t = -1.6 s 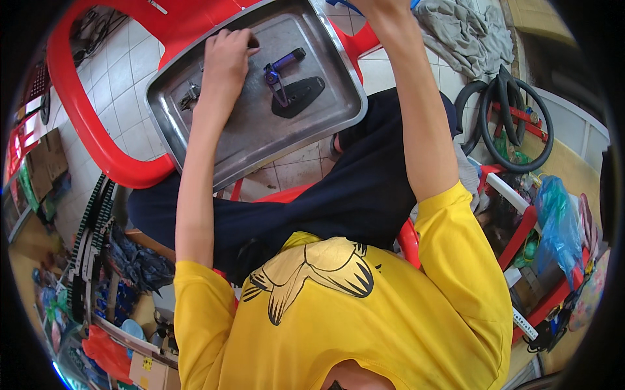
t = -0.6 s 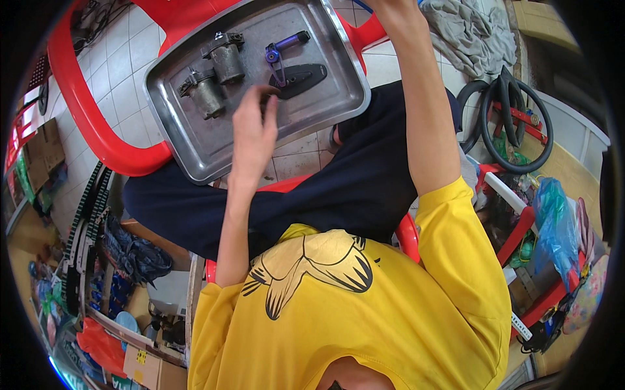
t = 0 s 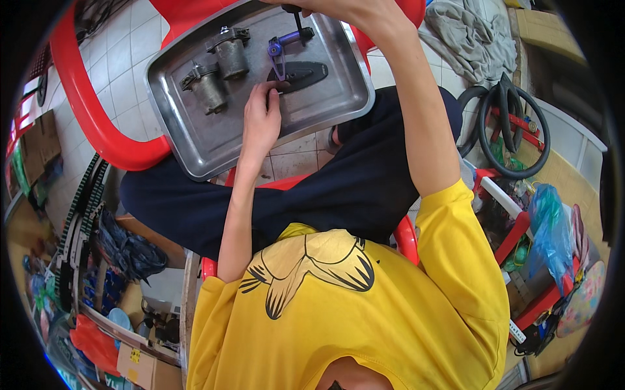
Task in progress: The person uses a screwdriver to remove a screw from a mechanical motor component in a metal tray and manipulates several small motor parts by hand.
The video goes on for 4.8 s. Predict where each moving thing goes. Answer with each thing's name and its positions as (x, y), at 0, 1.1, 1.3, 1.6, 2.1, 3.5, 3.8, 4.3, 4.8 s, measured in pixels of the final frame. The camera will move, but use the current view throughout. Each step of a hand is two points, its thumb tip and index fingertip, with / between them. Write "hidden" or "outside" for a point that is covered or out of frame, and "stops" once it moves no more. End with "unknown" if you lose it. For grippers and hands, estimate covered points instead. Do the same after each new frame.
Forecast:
screwdriver with dark red-brown handle: (294, 10) (296, 6) (295, 7) (296, 5) (297, 5) (322, 13) (314, 14) stops
left hand: (275, 90)/(281, 85) (290, 71)/(282, 62) (292, 68)/(281, 50) (289, 66)/(278, 40) (288, 65)/(285, 35) (291, 81)/(276, 67) (289, 80)/(278, 65) unknown

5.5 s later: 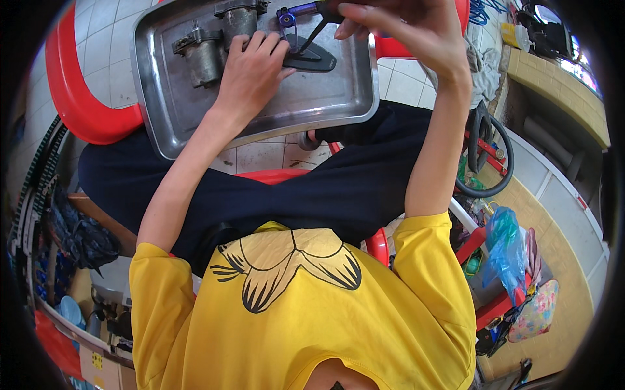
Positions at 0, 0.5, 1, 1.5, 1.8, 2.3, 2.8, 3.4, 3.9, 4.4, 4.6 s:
screwdriver with dark red-brown handle: (332, 14) (320, 10) (321, 9) (318, 6) (323, 3) outside outside outside outside outside outside
left hand: (289, 68)/(282, 48) (287, 69)/(281, 49) (288, 69)/(283, 47) (286, 71)/(281, 48) (285, 70)/(280, 49) (284, 71)/(280, 48) (276, 69)/(273, 52) stops
right hand: (331, 25)/outside (312, 29)/outside (315, 28)/outside (303, 23)/outside (299, 18)/outside (296, 24)/outside (305, 4)/outside (302, 23)/outside (283, 7)/outside outside outside

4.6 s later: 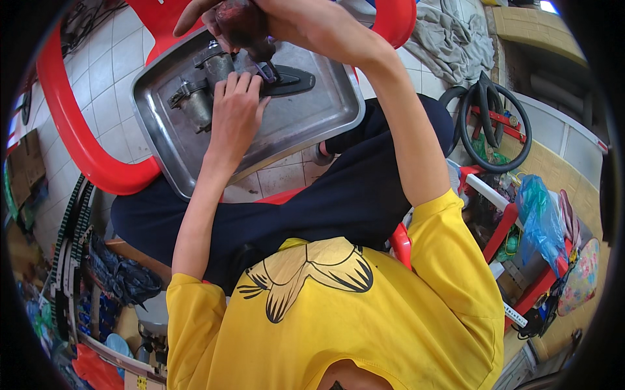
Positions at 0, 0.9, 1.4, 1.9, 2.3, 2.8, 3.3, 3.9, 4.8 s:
screwdriver with dark red-brown handle: (252, 39) (252, 48) (257, 39) (259, 44) (252, 46) (256, 50) (270, 51) (270, 51) (289, 46)
right hand: (200, 35)/(189, 31) (213, 28)/(187, 30) outside (233, 12)/outside (245, 9)/(222, 7) (248, 28)/(237, 5) (263, 58)/(247, 15) (293, 21)/(251, 10) (290, 58)/outside

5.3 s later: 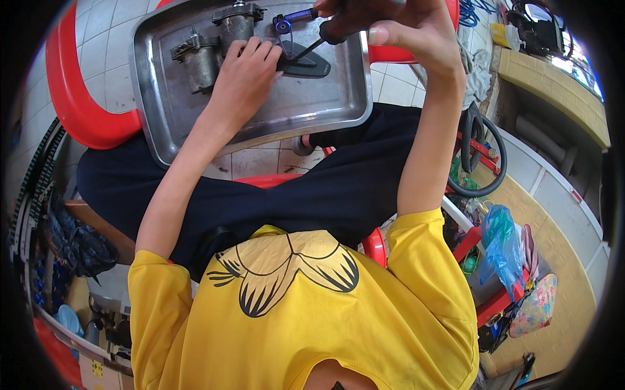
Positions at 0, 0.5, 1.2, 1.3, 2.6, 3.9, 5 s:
screwdriver with dark red-brown handle: (336, 30) (335, 31) outside outside outside (264, 3) (263, 3)
left hand: (277, 73)/(276, 53) (276, 73)/(274, 55) (247, 19)/(233, 14) (237, 14)/(225, 12) (189, 17)/(191, 23) (168, 16)/(168, 22) (163, 25)/(166, 27)
right hand: (352, 50)/outside (304, 13)/(339, 4) outside outside outside (308, 12)/outside (285, 9)/outside

